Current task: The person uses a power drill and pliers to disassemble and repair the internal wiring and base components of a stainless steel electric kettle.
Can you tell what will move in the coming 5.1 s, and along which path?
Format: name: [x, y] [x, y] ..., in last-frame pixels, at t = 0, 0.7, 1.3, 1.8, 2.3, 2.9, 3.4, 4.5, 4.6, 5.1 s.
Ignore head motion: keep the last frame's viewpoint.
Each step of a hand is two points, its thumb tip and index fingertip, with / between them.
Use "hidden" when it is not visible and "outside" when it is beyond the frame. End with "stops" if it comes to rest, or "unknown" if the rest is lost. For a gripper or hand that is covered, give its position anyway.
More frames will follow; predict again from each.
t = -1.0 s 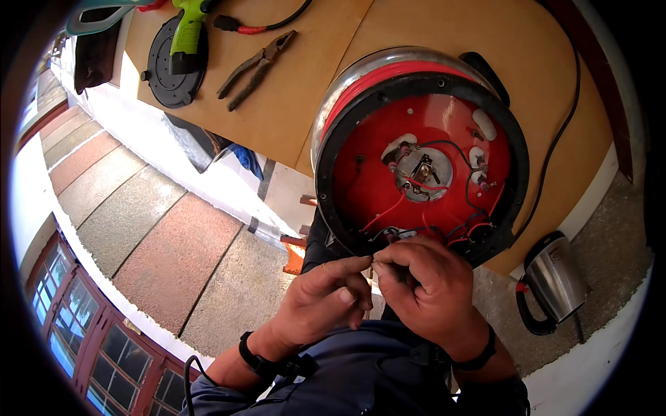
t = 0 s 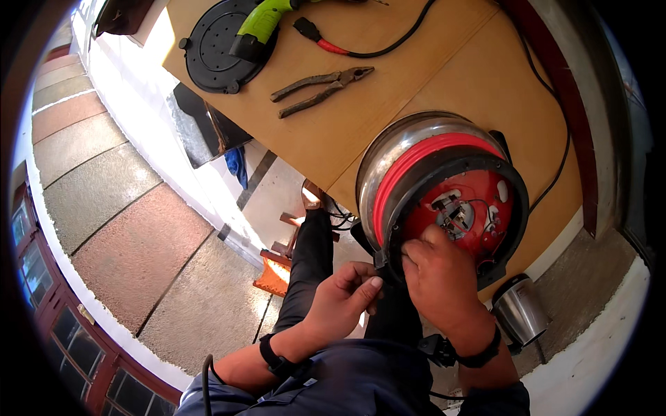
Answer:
left hand: [377, 280]/[377, 278] [375, 273]/[380, 276] [376, 270]/[383, 270] [375, 269]/[379, 270] [377, 271]/[378, 269] [378, 266]/[381, 267] [384, 266]/[383, 267] [368, 262]/[370, 263] [367, 262]/[368, 263] [364, 268]/[359, 264]
right hand: [408, 262]/[408, 255] [410, 273]/[410, 266] [413, 280]/[406, 267] [410, 278]/[402, 266] [409, 277]/[401, 263] [409, 275]/[403, 259] [411, 274]/[407, 257] [402, 276]/[399, 258] stops

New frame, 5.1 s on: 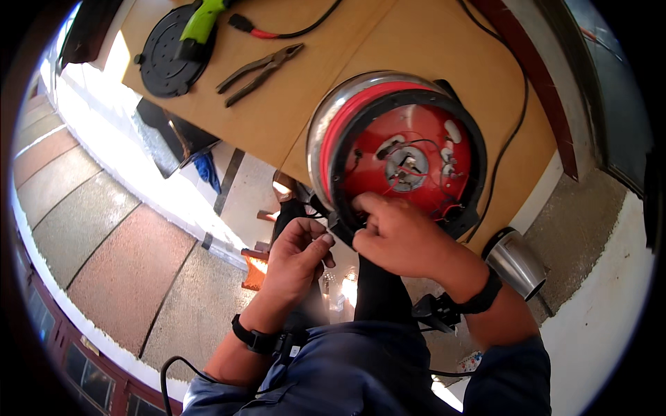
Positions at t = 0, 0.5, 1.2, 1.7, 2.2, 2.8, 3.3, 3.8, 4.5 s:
left hand: [329, 238]/[324, 235] [286, 281]/[286, 277] [262, 316]/[260, 313] [241, 304]/[238, 297] [170, 278]/[173, 269] [168, 292]/[171, 286] [212, 319]/[217, 316] [194, 305]/[197, 299] [164, 219]/[166, 208]
right hand: [364, 232]/[357, 215] [390, 224]/[377, 205] [397, 267]/[383, 214] [382, 306]/[375, 258] [216, 285]/[195, 242] [107, 255]/[104, 231] [106, 272]/[106, 262] [121, 279]/[113, 259] [288, 306]/[295, 285]

